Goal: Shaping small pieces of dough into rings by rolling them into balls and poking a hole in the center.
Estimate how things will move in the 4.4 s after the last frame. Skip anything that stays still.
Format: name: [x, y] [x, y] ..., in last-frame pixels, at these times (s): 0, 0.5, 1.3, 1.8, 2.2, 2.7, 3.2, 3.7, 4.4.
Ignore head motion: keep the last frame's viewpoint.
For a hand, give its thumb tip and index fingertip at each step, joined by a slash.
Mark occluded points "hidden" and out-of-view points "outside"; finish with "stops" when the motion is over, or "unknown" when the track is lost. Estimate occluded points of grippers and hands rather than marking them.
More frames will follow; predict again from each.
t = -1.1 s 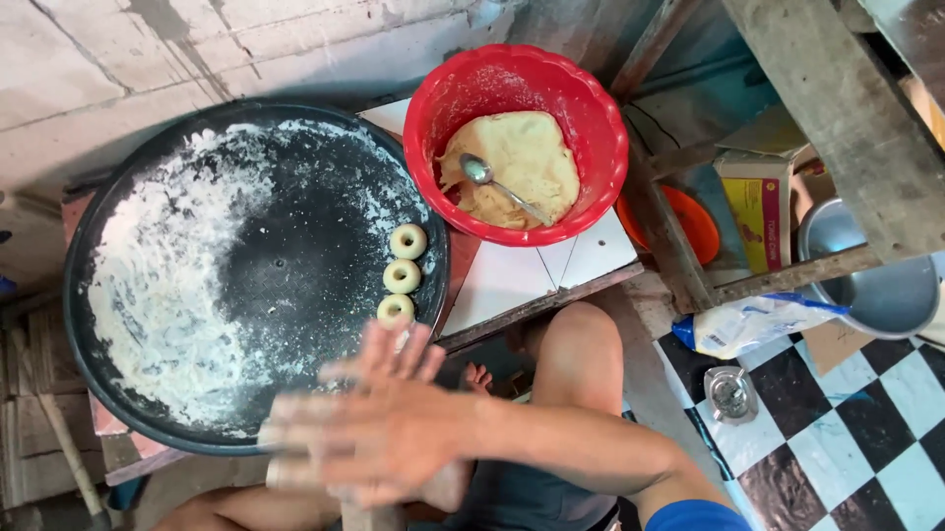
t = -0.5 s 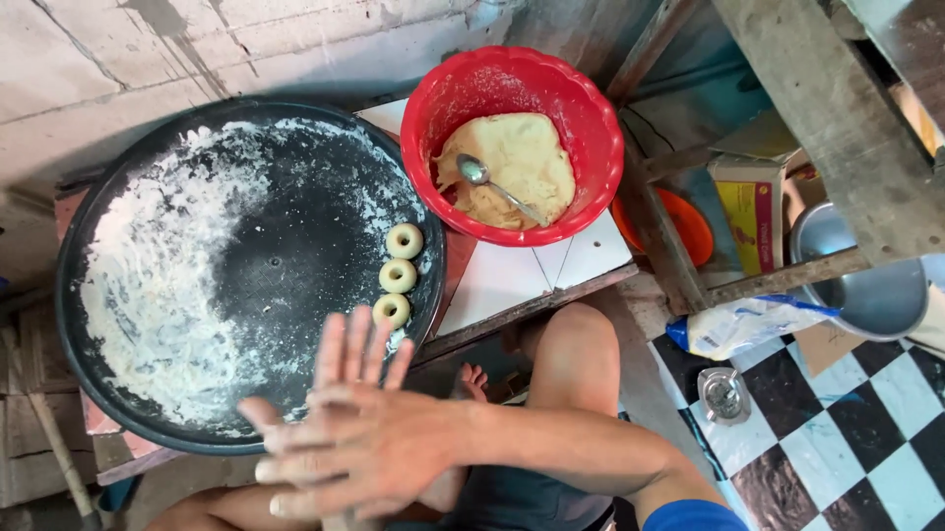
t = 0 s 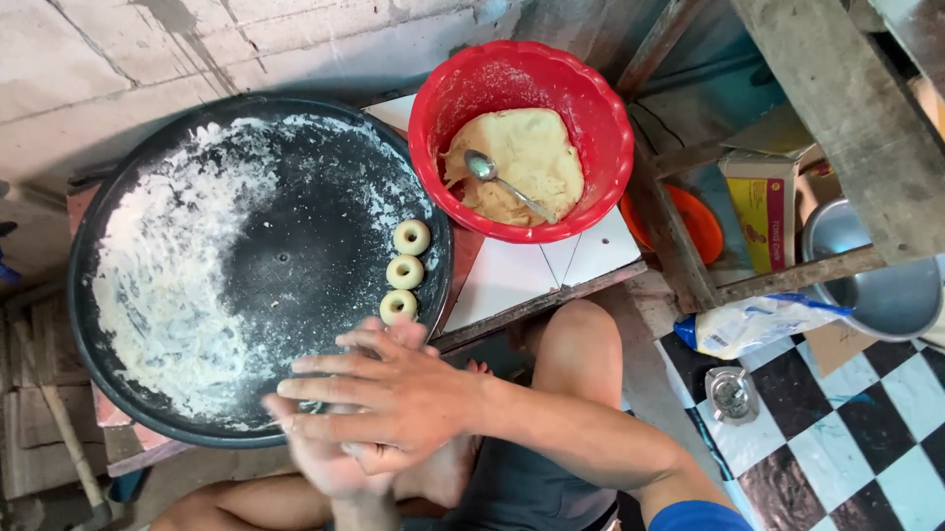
left hand: [284, 408]/[329, 342] [265, 415]/[351, 328] [258, 402]/[353, 316] [269, 405]/[346, 320] [244, 412]/[324, 320] [283, 425]/[333, 329] [236, 426]/[298, 349] [270, 430]/[317, 335] [284, 403]/[362, 320]
right hand: [273, 386]/[351, 301] [268, 436]/[257, 359] [346, 463]/[287, 439] [332, 465]/[272, 445] [337, 465]/[287, 440] [334, 507]/[267, 480] [333, 479]/[275, 456] [319, 505]/[259, 476] [333, 487]/[282, 454]

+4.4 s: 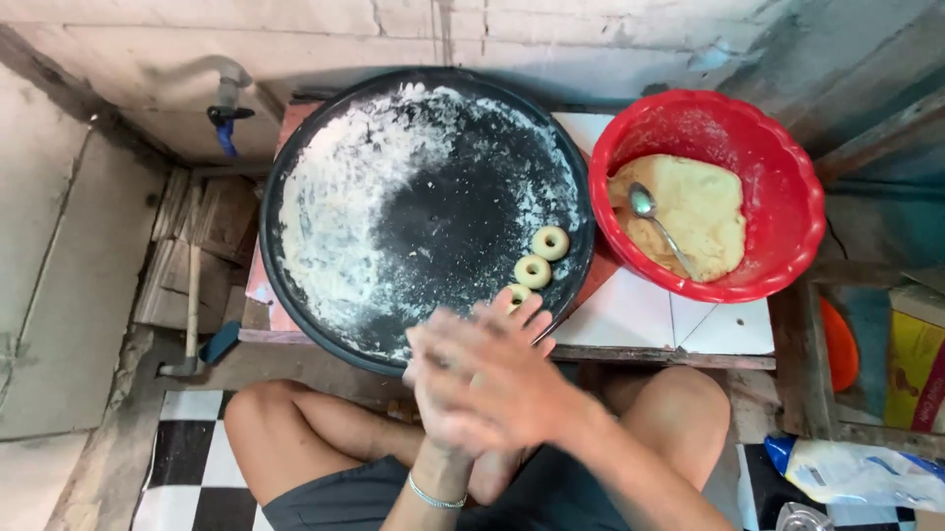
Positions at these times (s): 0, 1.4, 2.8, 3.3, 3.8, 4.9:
left hand: [412, 331]/[499, 290] [392, 333]/[476, 295] [368, 331]/[462, 279] [396, 321]/[488, 284] [372, 316]/[466, 266] [404, 325]/[496, 285]
right hand: [442, 417]/[412, 370] [423, 402]/[398, 334] [424, 388]/[404, 329] [432, 412]/[391, 366] [440, 387]/[408, 359] [448, 411]/[408, 368]

